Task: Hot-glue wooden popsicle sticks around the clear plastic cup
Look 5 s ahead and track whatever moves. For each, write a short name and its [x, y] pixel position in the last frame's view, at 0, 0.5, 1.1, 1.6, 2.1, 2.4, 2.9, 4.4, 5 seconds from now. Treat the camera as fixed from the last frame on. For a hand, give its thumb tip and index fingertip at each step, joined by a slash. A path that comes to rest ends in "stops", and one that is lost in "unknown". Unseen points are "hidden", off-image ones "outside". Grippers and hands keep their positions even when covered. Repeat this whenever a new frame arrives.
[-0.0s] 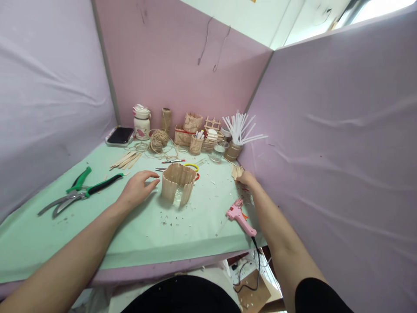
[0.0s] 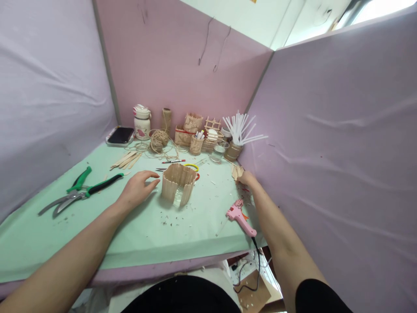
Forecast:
wooden popsicle stick: hidden hidden hidden [235, 170] [217, 163] [172, 191] [162, 200] [163, 213] [162, 214]
left hand: [159, 179]/[159, 178] [155, 175]/[156, 174] [155, 177]/[157, 177] [156, 177]/[157, 177] [153, 172]/[154, 169] [162, 186]/[167, 185] [152, 182]/[153, 186] [159, 216]/[160, 212] [158, 219]/[160, 216]

